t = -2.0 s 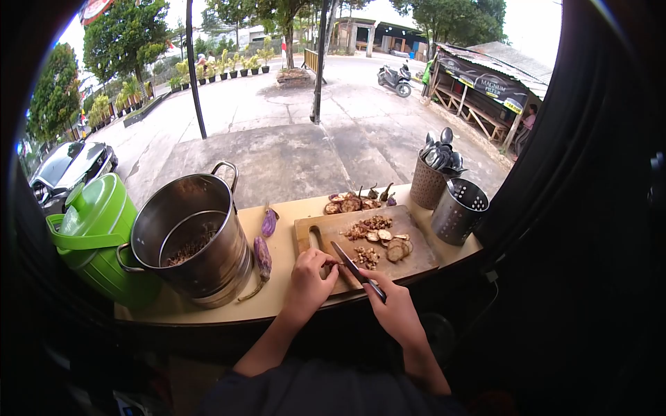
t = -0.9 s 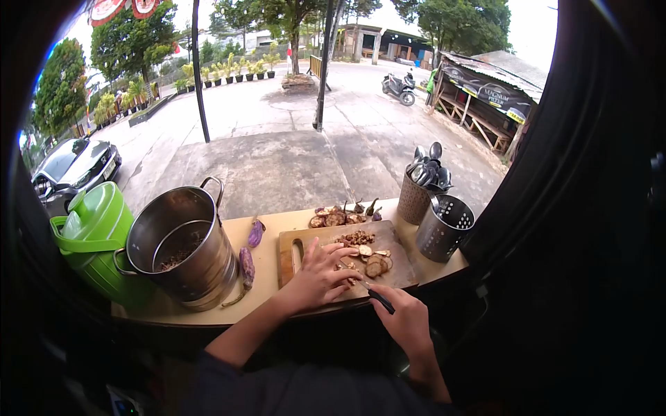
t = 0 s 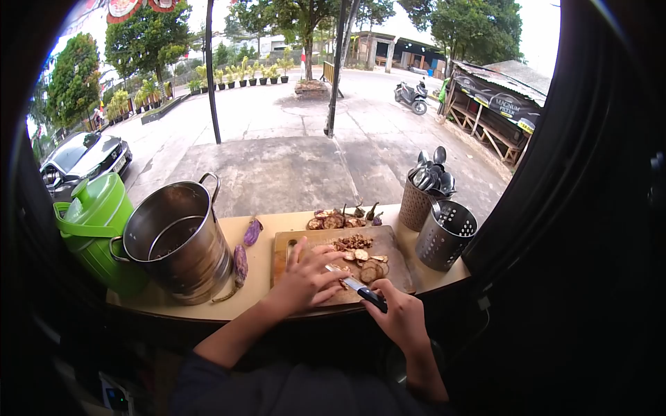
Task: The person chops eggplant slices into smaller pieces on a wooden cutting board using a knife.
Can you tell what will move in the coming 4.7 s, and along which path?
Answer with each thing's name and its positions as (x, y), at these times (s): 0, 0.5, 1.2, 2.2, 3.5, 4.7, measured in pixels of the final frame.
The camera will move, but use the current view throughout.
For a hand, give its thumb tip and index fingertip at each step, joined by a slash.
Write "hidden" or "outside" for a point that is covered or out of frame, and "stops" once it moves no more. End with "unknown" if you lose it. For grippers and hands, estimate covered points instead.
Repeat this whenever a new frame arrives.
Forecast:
black-handled knife: (356, 286) (382, 292) (404, 296) (397, 291) (360, 303) (356, 284)
round eggplant slice: hidden hidden hidden hidden (333, 256) (321, 271)
small bunch of diced eggplant: (342, 275) (340, 272) (342, 275) (338, 256) (324, 258) (324, 258)
left hand: (338, 291)/(348, 276) (346, 283)/(340, 268) (356, 292)/(344, 244) (347, 265)/(348, 244) (326, 250)/(327, 249) (320, 274)/(316, 261)
right hand: (365, 302)/(374, 289) (386, 304)/(397, 294) (403, 306)/(414, 295) (402, 304)/(408, 297) (370, 315)/(380, 305) (364, 296)/(366, 281)

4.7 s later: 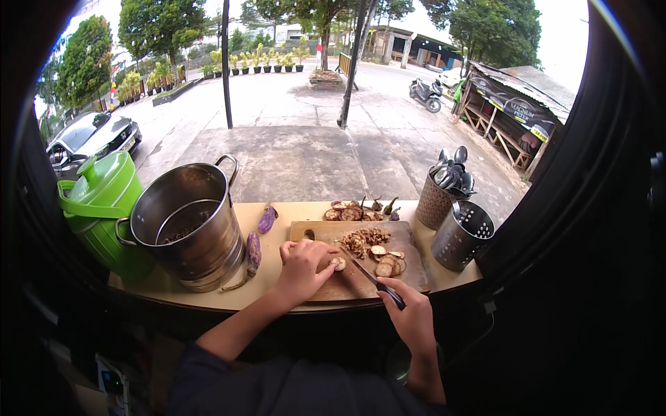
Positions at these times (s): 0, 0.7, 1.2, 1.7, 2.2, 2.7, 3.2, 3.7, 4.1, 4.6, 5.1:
black-handled knife: (375, 280) (387, 275) (390, 279) (386, 280) (385, 282) (380, 284) (365, 297) (360, 290) (352, 291) (345, 279) (344, 288)
left hand: (337, 267)/(334, 254) (340, 251)/(341, 246) (346, 241)/(348, 239) (343, 237)/(344, 238) (340, 245)/(332, 251) (345, 272)/(334, 256) (338, 278)/(333, 261) stops
right hand: (382, 292)/(385, 277) (391, 287)/(394, 274) (399, 295)/(402, 281) (393, 296)/(398, 282) (392, 296)/(395, 282) (389, 299)/(392, 284) (370, 315)/(373, 299) (365, 312)/(364, 294) (359, 312)/(360, 294) (351, 299)/(351, 284) (348, 306)/(348, 289)

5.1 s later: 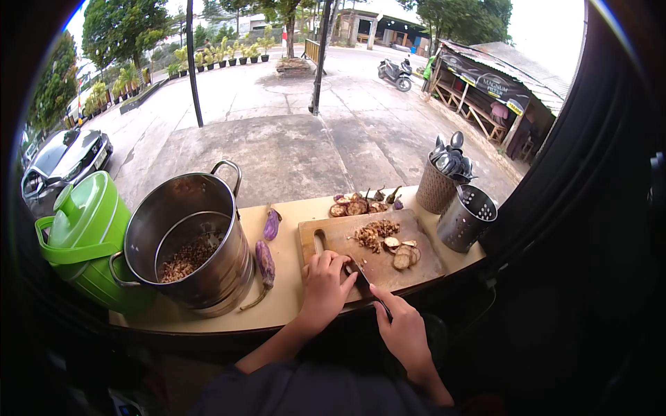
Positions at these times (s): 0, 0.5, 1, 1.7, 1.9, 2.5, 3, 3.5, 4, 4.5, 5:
black-handled knife: (370, 287) (373, 292) (373, 291) (373, 297) (371, 295) (361, 276) (369, 289) (364, 283) (362, 270) (364, 284) (354, 268)
right hand: (377, 304)/(374, 287) (379, 307)/(379, 290) (377, 308)/(376, 289) (378, 314)/(377, 294) (376, 314)/(376, 295) (366, 296)/(367, 277) (372, 302)/(372, 283) (370, 307)/(369, 288) (369, 292)/(368, 274) (370, 301)/(368, 283) (362, 291)/(361, 273)

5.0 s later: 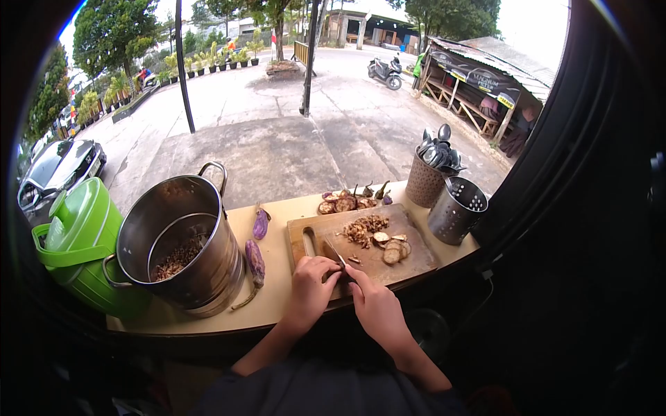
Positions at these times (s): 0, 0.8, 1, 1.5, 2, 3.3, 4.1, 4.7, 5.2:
black-handled knife: (342, 263) (348, 272) (344, 268) (345, 265) (341, 265) (348, 269) (362, 287) (389, 286) (388, 289)
left hand: (338, 275)/(336, 268) (336, 274)/(334, 269) (335, 273)/(334, 268) (337, 273)/(336, 268) (336, 273)/(335, 268) (335, 269)/(332, 267) (326, 265)/(342, 253) (347, 270)/(349, 259) (348, 268)/(344, 259)
right hand: (352, 286)/(350, 269) (357, 296)/(355, 278) (352, 292)/(351, 275) (353, 286)/(352, 269) (352, 294)/(350, 275) (359, 284)/(358, 267) (365, 299)/(376, 282) (398, 306)/(406, 297) (396, 308)/(403, 300)

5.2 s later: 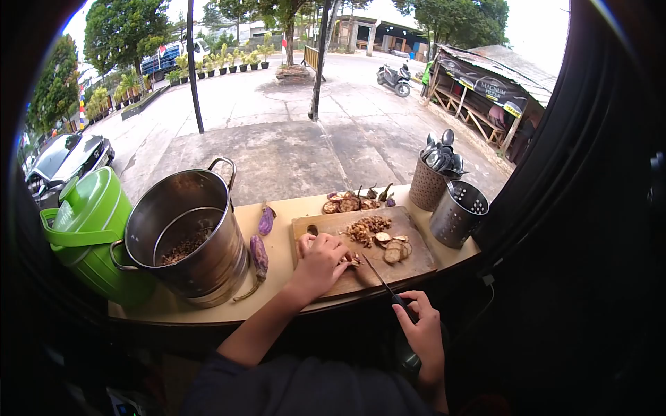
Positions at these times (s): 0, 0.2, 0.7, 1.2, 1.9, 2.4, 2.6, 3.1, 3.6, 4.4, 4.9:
black-handled knife: (387, 287) (387, 288) (386, 289) (375, 289) (367, 287) (367, 289) (367, 288) (370, 288) (364, 286) stops
round eggplant slice: (351, 260) (351, 260) (347, 261) (343, 264) (336, 269) stops
left hand: (349, 265)/(346, 257) (349, 266)/(346, 257) (338, 265)/(340, 260) (340, 274)/(335, 267) (338, 276)/(334, 266) (339, 276)/(335, 264) (340, 273)/(333, 262) (337, 268)/(333, 267) stops
right hand: (395, 306)/(402, 298) (395, 306)/(402, 298) (395, 310)/(402, 301) (384, 301)/(389, 288) (376, 305)/(378, 289) (374, 305)/(375, 289) (374, 304)/(375, 288) (376, 304)/(377, 289) (372, 302)/(373, 289) (374, 300)/(374, 285) (372, 305)/(371, 289)

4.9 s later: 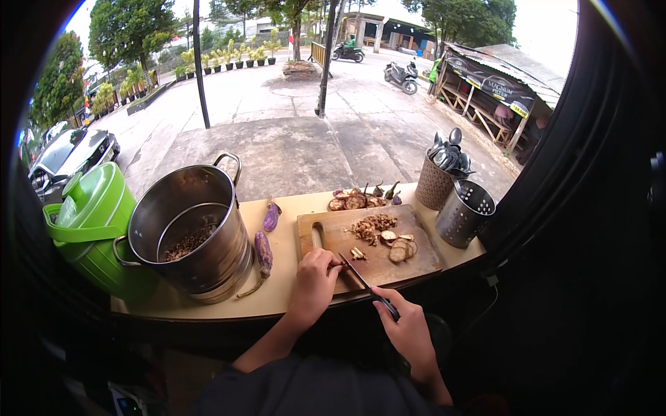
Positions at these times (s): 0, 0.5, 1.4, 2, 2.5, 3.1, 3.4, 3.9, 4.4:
black-handled knife: (368, 287) (365, 284) (364, 287) (359, 281) (371, 284) (359, 278) (361, 279) (355, 273) (353, 276)
right hand: (376, 304)/(375, 288) (373, 298)/(373, 285) (371, 303)/(372, 289) (367, 296)/(367, 281) (379, 303)/(379, 288) (367, 292)/(368, 277) (368, 297)/(368, 282) (362, 289)/(363, 272) (359, 287)/(360, 271)

